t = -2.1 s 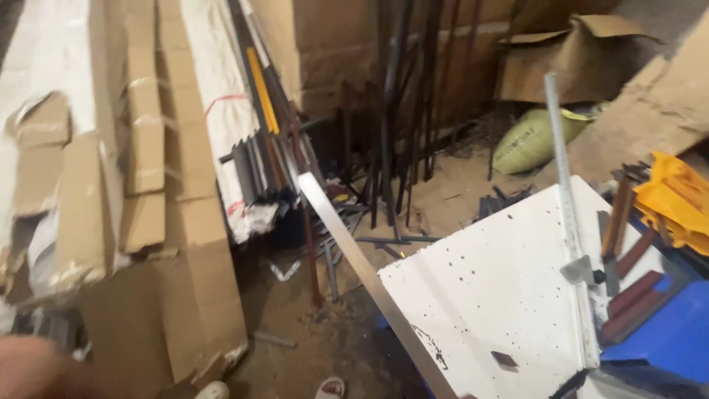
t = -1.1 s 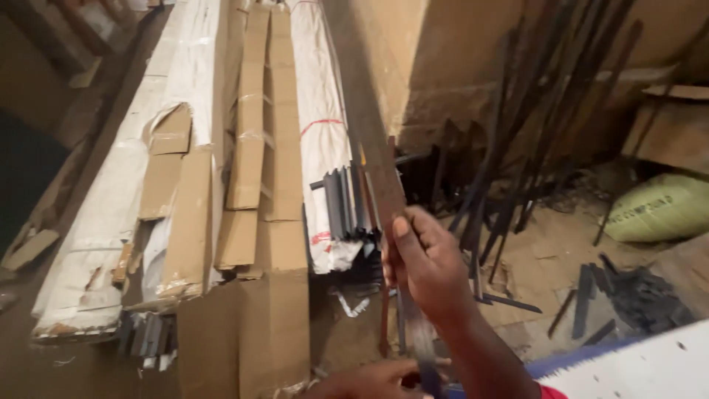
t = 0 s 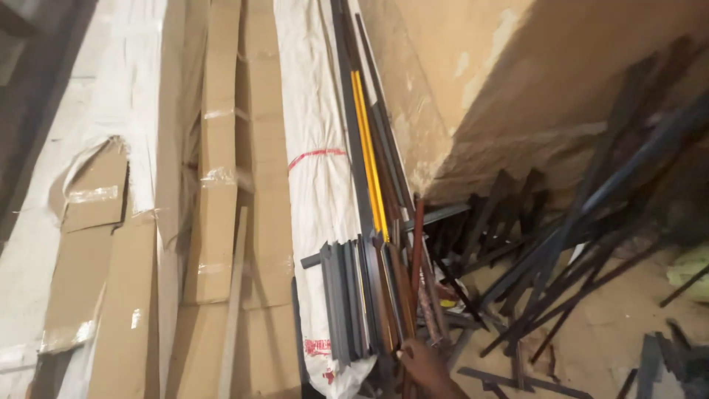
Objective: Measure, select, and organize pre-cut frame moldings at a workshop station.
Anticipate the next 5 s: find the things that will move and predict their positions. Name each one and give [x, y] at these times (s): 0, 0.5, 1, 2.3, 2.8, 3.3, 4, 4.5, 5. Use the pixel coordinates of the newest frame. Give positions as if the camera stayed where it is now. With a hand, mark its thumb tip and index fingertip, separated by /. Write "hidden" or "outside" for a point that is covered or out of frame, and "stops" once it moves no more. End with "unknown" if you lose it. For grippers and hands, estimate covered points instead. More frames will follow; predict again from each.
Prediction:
dark gray-brown molding piece: hidden hidden [390, 345] outside outside outside outside outside outside
right hand: [400, 346]/[404, 348] [376, 313]/[382, 313] outside outside outside outside outside outside outside

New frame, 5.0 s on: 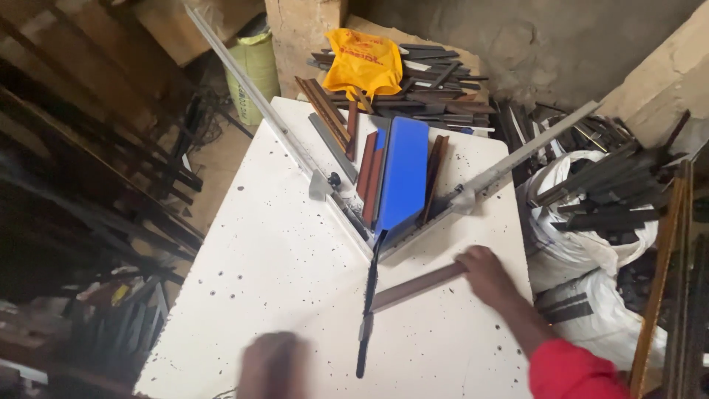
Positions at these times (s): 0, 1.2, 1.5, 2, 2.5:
dark gray-brown molding piece: [421, 285] [361, 251] [366, 255] [353, 236] [342, 242]
left hand: [292, 339]/[289, 330] [344, 252]/[346, 223] [363, 262]/[344, 217] [358, 249]/[340, 207] [352, 251]/[336, 217]
right hand: [469, 279]/[455, 259] [518, 351]/[506, 336] [504, 350]/[510, 330] [520, 355]/[525, 333] [485, 314]/[503, 296]

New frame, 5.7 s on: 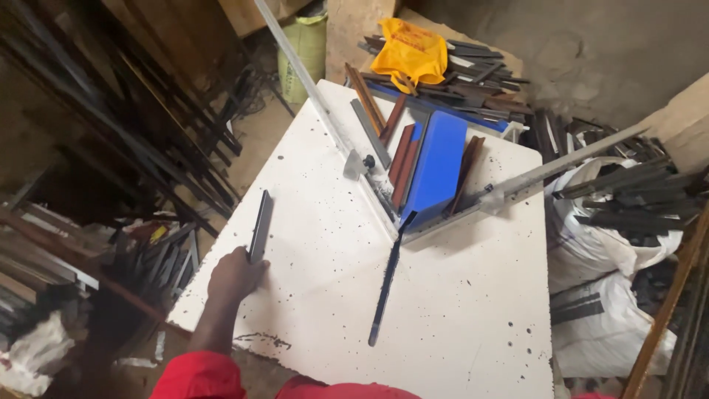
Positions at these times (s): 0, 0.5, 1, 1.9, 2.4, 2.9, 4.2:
dark gray-brown molding piece: [260, 229] [262, 239] [307, 249] [441, 360] [464, 337] [462, 336] [434, 314]
left hand: [267, 264]/[250, 264] [275, 269]/[250, 269] [294, 281]/[297, 283] [405, 396]/outside [419, 388]/[408, 354] [412, 382]/[409, 352] [345, 345]/[348, 328]

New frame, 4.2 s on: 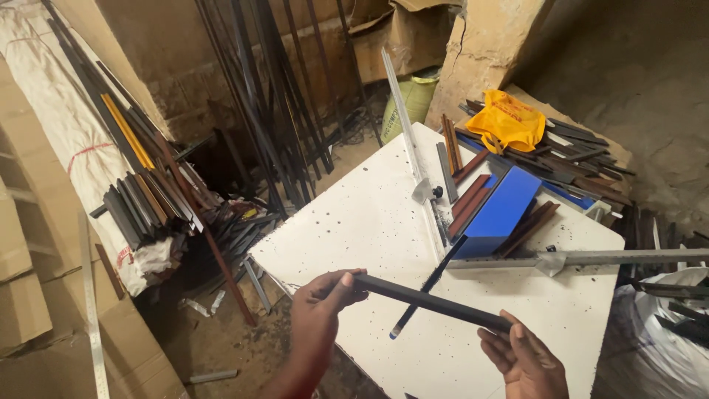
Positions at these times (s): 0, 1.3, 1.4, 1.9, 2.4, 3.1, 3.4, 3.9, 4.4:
dark gray-brown molding piece: [432, 303] [418, 305] [422, 312] [430, 311] [397, 336] [319, 337] [244, 309] [269, 269] [351, 220]
left hand: [351, 278]/[357, 273] [343, 279]/[348, 281] [348, 284]/[351, 287] [360, 306]/[369, 290] [342, 315]/[346, 296] [277, 316]/[287, 304] [189, 309]/[200, 288] [129, 284]/[146, 275] [143, 240]/[162, 241]
right hand: [519, 327]/[503, 320] [500, 333]/[494, 316] [503, 331]/[496, 315] [510, 324]/[503, 310] [461, 348]/[453, 353] [348, 359]/[339, 344] [290, 327]/[272, 308] [282, 280]/[273, 264] [343, 222]/[340, 213]

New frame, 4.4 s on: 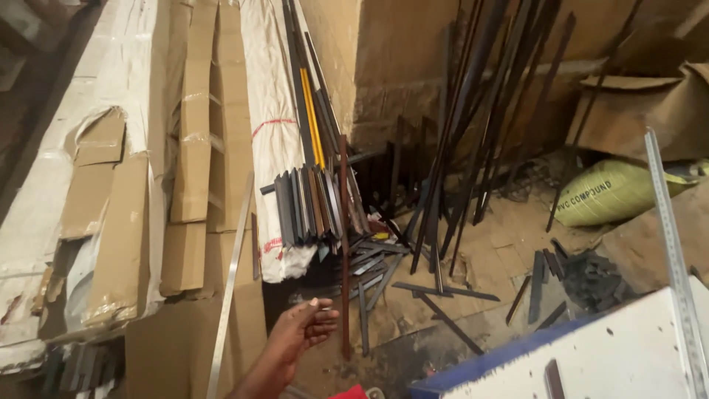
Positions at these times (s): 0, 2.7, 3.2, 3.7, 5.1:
bunch of short dark moldings: [292, 207] [288, 192] [312, 191] hidden outside
left hand: [314, 300]/[328, 304] [295, 212]/[278, 212] [318, 220]/[310, 214] unknown

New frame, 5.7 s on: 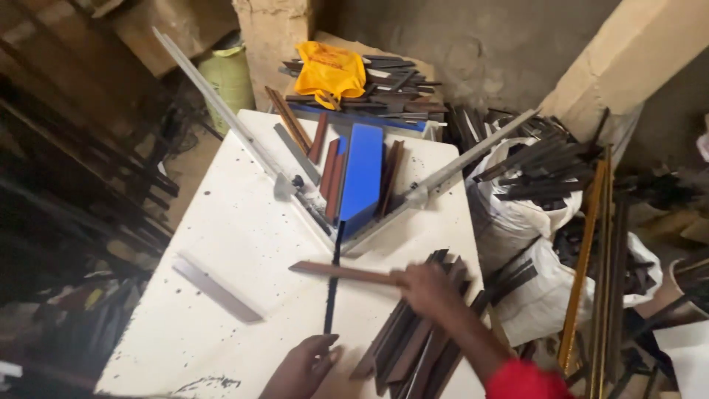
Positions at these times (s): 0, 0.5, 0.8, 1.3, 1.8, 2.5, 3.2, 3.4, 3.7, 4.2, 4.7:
reddish-brown molding piece: [352, 274] [368, 256] [372, 239] [379, 224] [377, 217] [377, 263] [321, 279] [326, 273] [323, 283] [318, 282] [330, 271]
left hand: [336, 354]/[337, 334] [280, 353]/[281, 337] [264, 336]/[266, 327] [211, 310]/[204, 298] [213, 374]/[204, 361] [214, 293]/[205, 285] [289, 284]/[290, 276] [281, 266]/[283, 272] [262, 250]/[262, 241] [248, 245]/[245, 239] [228, 247]/[248, 253]
right hand: [397, 287]/[396, 269] [369, 264]/[384, 244] [377, 253]/[389, 230] [370, 243]/[390, 211] [363, 237]/[386, 206] [407, 238]/[400, 222] [364, 305]/[365, 287] [373, 310]/[370, 292] [378, 316]/[373, 307] [377, 313]/[371, 302] [383, 288]/[376, 279]

